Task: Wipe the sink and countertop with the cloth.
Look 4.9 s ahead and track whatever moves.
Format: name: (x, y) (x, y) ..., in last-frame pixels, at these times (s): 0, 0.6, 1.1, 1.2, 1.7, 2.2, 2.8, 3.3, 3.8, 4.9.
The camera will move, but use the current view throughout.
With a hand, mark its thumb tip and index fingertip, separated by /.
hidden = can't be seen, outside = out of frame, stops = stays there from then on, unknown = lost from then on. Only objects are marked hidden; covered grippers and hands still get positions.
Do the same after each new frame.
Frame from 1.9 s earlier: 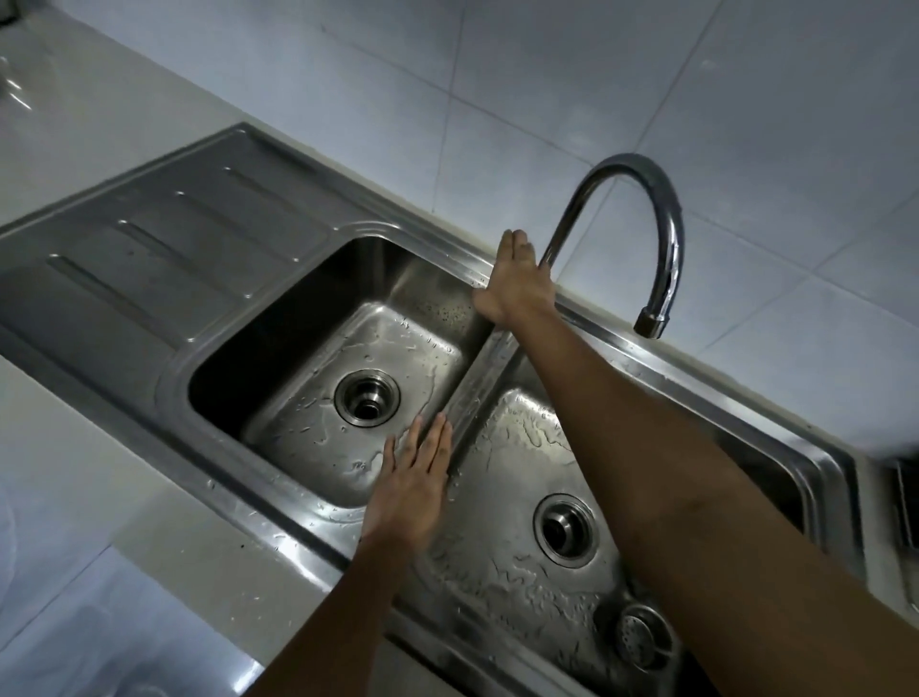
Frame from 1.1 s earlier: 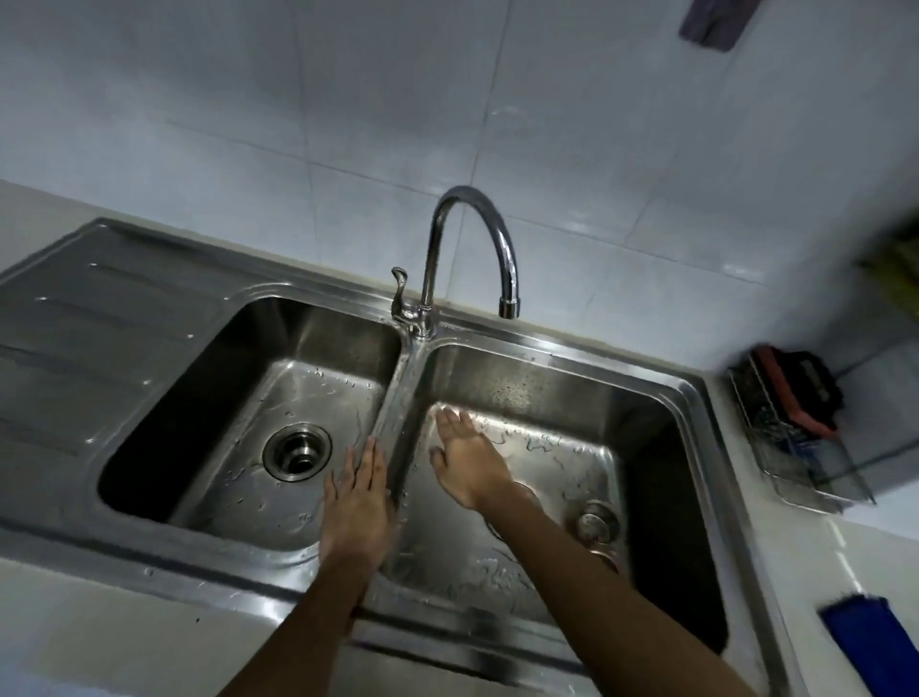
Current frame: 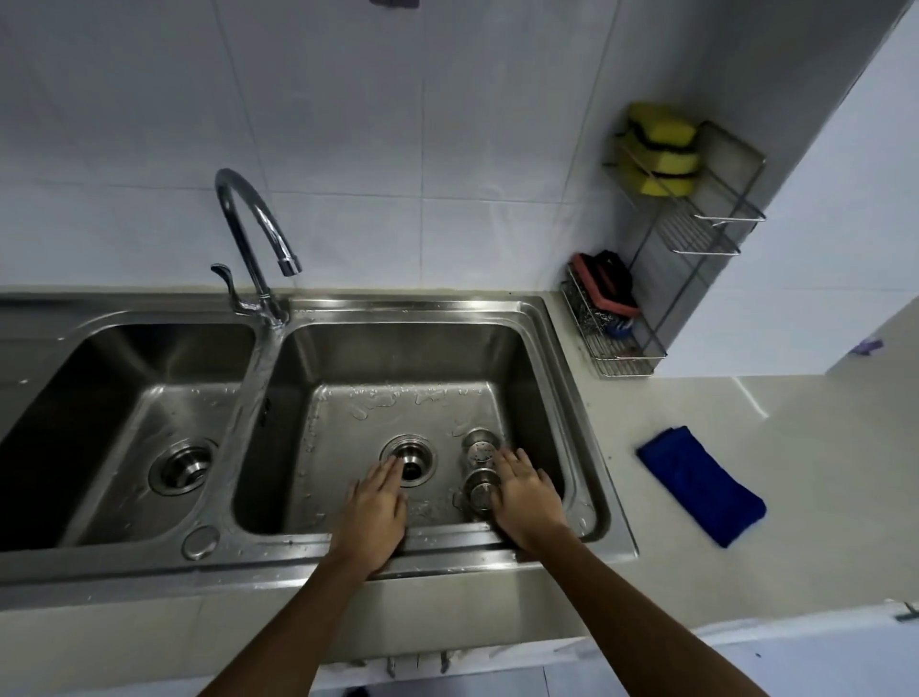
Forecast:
blue cloth: (702, 484) (689, 471) (655, 439) (625, 439) (394, 537) (453, 532) (425, 535) (305, 546) (561, 473) (482, 320)
left hand: (403, 490)/(400, 453) (478, 529)/(464, 526) (474, 537)/(460, 521) (464, 539)/(449, 521) (220, 556)/(202, 530) (169, 568)/(160, 535) (149, 577)/(146, 536) (151, 578)/(145, 543) (316, 547)/(269, 540) (257, 440)/(212, 421)
right hand: (492, 482)/(496, 443) (655, 479)/(676, 447) (681, 461)/(682, 446) (655, 460)/(655, 444) (355, 601)/(349, 539) (438, 574)/(425, 528) (403, 583)/(397, 529) (279, 587)/(274, 544) (546, 492)/(548, 454) (467, 334)/(473, 307)

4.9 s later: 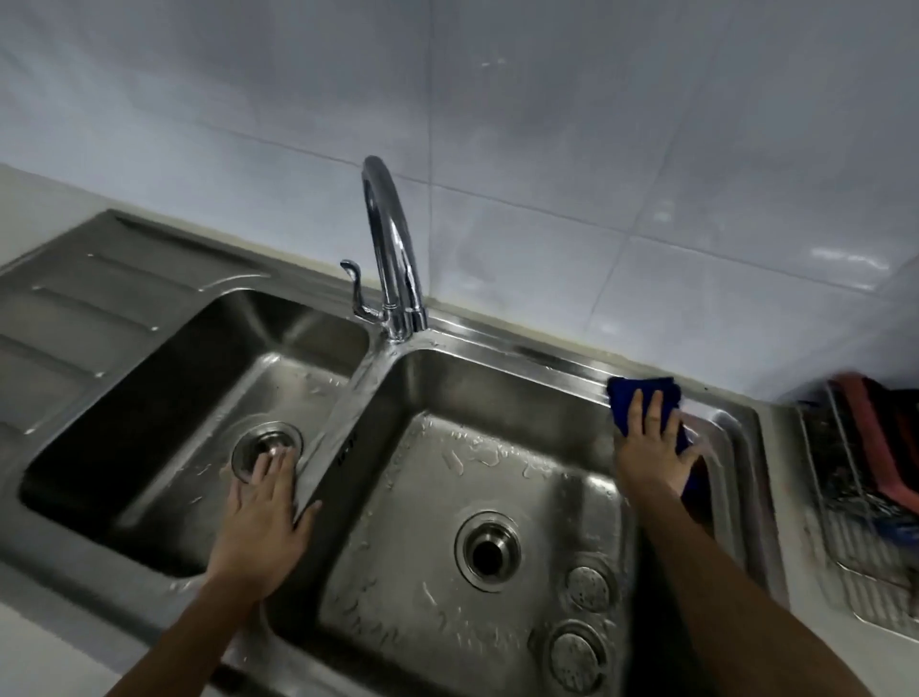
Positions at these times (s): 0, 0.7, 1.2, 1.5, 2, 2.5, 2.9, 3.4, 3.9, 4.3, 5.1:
blue cloth: (645, 405) (678, 404) (417, 332) (345, 380) (252, 506) (268, 482) (91, 585) (71, 585) outside outside outside
left hand: (317, 496)/(285, 445) (306, 489)/(289, 438) (310, 487)/(288, 436) (284, 522)/(262, 481) (129, 601)/(75, 557) (81, 630)/(52, 562) outside outside outside outside outside
right hand: (622, 431)/(643, 395) (651, 427)/(682, 400) (403, 355)/(411, 329) (345, 401)/(342, 369) (238, 551)/(237, 500) (258, 516)/(249, 476) (64, 636)/(80, 582) (52, 640)/(78, 592) outside outside outside

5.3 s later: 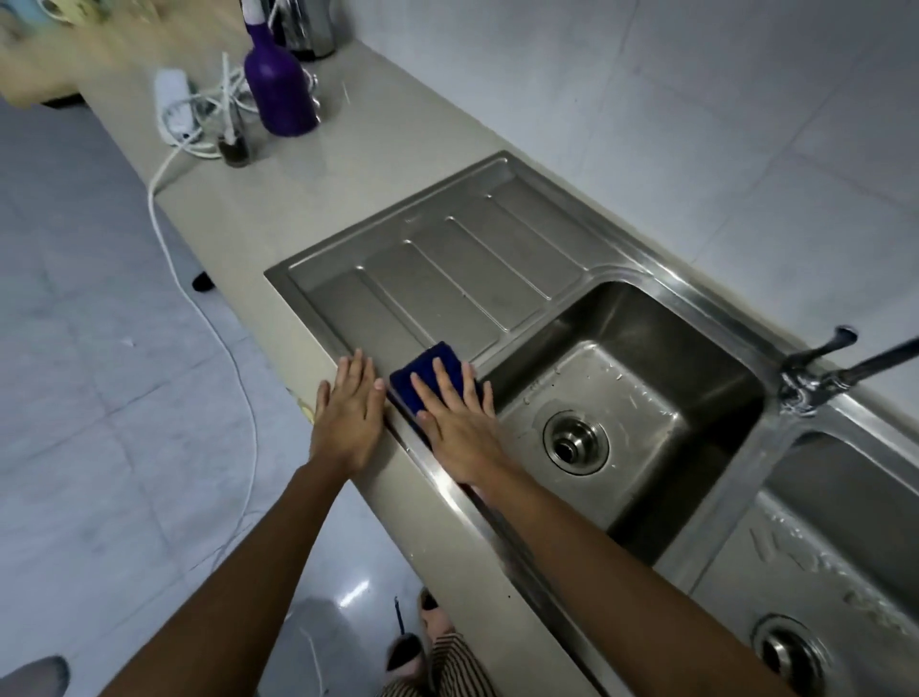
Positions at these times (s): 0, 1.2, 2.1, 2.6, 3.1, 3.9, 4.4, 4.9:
blue cloth: (429, 378) (717, 319) (666, 272) (531, 252) (436, 288) (484, 480) outside (724, 490)
left hand: (377, 379)/(367, 352) (476, 336)/(441, 303) (475, 332)/(442, 300) (389, 351)/(353, 322) (366, 371)/(338, 342) (377, 405)/(353, 367) (539, 522)/(536, 466) (552, 526)/(537, 472)
right hand: (422, 407)/(419, 371) (677, 339)/(726, 315) (640, 291)/(671, 264) (516, 265)/(518, 241) (416, 305)/(418, 273) (461, 510)/(463, 458) outside/(627, 666) (692, 501)/(727, 475)

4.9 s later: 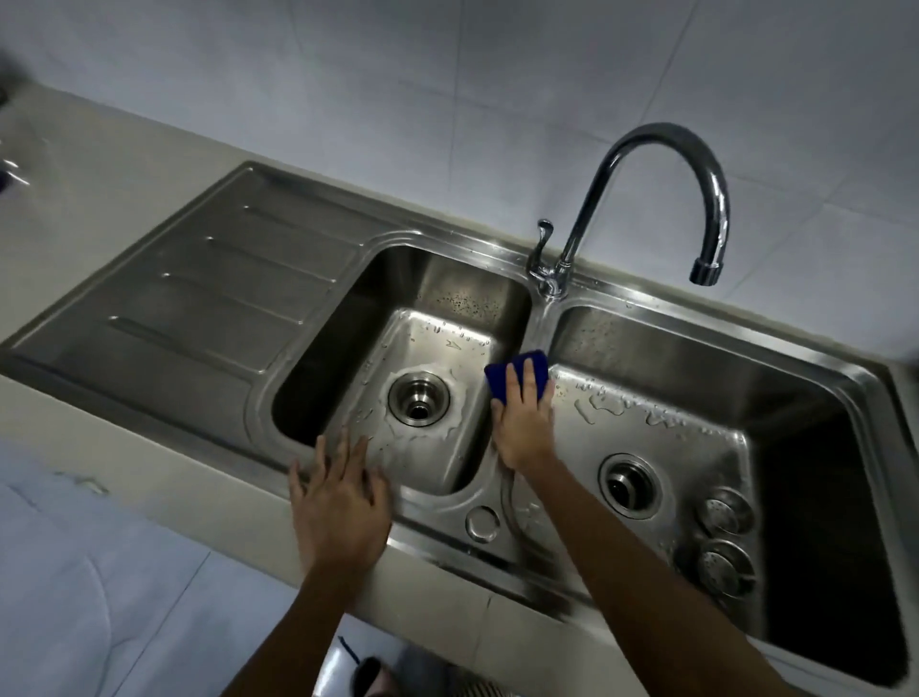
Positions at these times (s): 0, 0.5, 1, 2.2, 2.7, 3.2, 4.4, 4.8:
blue cloth: (517, 377) (530, 330) (447, 527) outside outside outside (890, 462) (750, 349)
left hand: (379, 466)/(360, 431) (380, 468)/(365, 431) (366, 509)/(356, 461) (590, 584)/(558, 525) (589, 596)/(541, 535) (590, 595)/(534, 532) (542, 401)/(527, 366) (538, 399)/(535, 367)
right hand: (497, 395)/(516, 364) (514, 352)/(525, 324) (437, 554)/(419, 516) outside outside/(808, 675) (916, 656)/outside (855, 470)/(875, 441) (726, 365)/(750, 338)

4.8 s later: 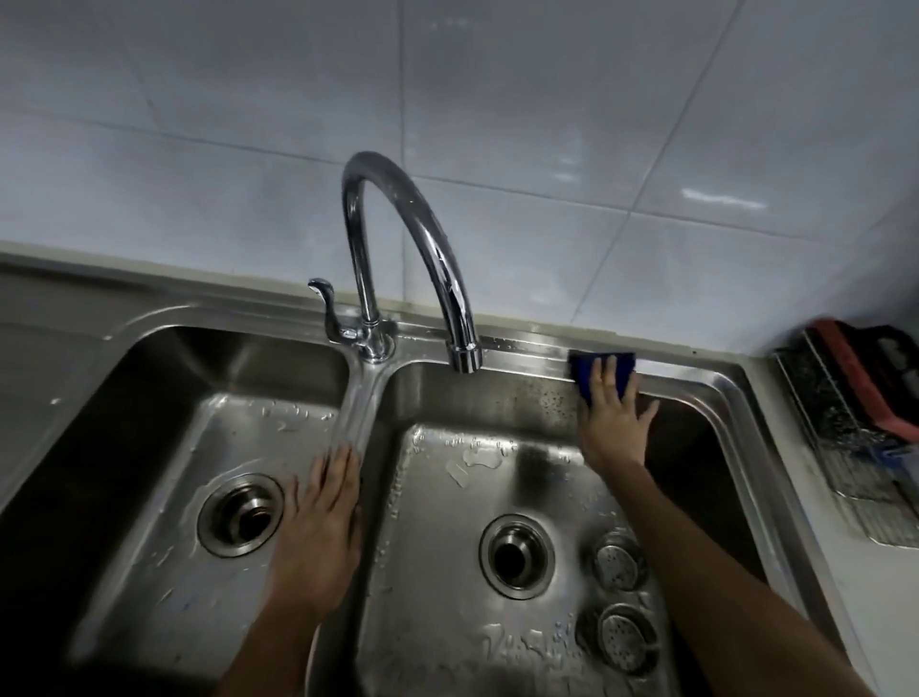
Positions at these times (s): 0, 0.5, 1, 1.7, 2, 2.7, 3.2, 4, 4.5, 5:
blue cloth: (603, 375) (502, 355) (558, 367) (524, 361) (392, 375) (345, 392) (239, 692) outside outside outside
left hand: (357, 507)/(356, 458) (357, 508)/(355, 451) (356, 506)/(354, 453) (350, 537)/(347, 482) outside/(228, 686) outside/(214, 692) outside outside outside outside
right hand: (582, 399)/(602, 362) (500, 383)/(494, 340) (543, 391)/(552, 348) (516, 392)/(520, 349) (388, 401)/(378, 365) (329, 418)/(320, 394) outside/(210, 688) outside outside outside

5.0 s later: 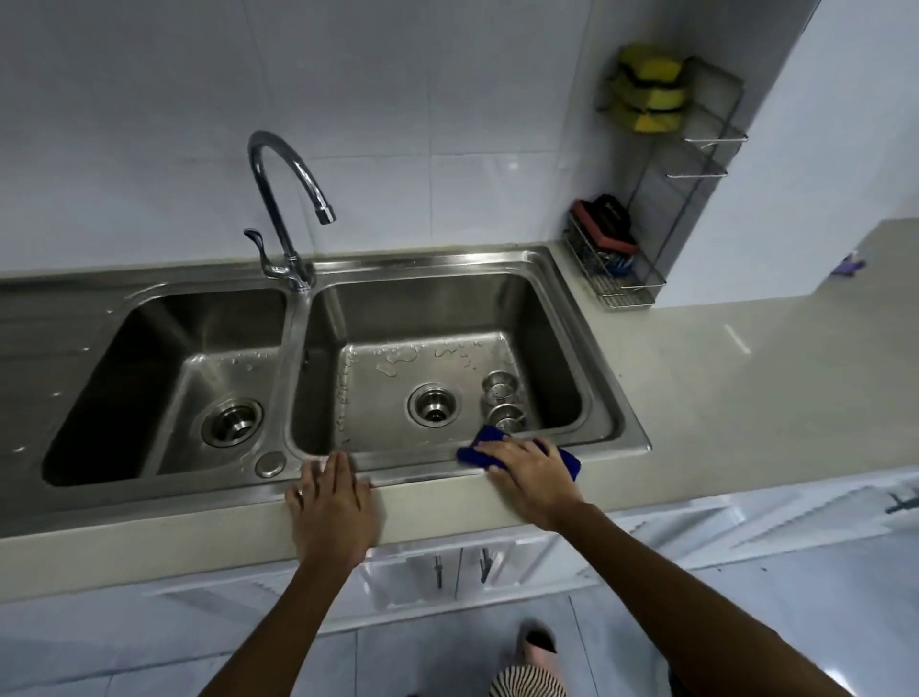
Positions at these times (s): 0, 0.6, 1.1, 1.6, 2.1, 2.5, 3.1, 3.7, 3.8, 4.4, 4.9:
blue cloth: (503, 453) (620, 420) (601, 384) (555, 363) (509, 339) (430, 349) (364, 401) (372, 436) (386, 446) (364, 434) (431, 350)
left hand: (364, 477)/(342, 458) (528, 436)/(513, 419) (476, 417)/(460, 415) (330, 377)/(305, 350) (328, 358)/(307, 319) (333, 348)/(307, 315) stops
right hand: (491, 460)/(478, 443) (615, 435)/(585, 414) (563, 417)/(576, 419) (549, 399)/(533, 377) (500, 345)/(500, 333) (415, 356)/(418, 337) (360, 424)/(341, 410) (359, 463)/(342, 448) (381, 474)/(357, 469) (360, 455)/(342, 443) (435, 361)/(420, 351)

